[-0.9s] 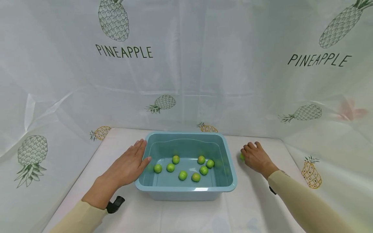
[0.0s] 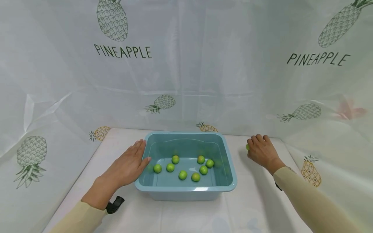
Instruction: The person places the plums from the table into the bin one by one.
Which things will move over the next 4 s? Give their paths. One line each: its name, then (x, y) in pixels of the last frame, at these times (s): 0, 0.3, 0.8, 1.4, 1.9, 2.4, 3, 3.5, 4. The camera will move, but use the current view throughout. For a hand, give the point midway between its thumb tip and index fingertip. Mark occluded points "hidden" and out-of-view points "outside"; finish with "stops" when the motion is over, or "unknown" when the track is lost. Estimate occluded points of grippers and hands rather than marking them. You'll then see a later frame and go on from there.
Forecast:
green plum: (249, 147) (253, 143) (249, 139) (244, 135) (235, 132) (225, 130) (207, 137) (199, 147) (196, 150)
right hand: (256, 150) (260, 146) (257, 142) (251, 138) (242, 133) (230, 132) (211, 139) (203, 150) (199, 153)

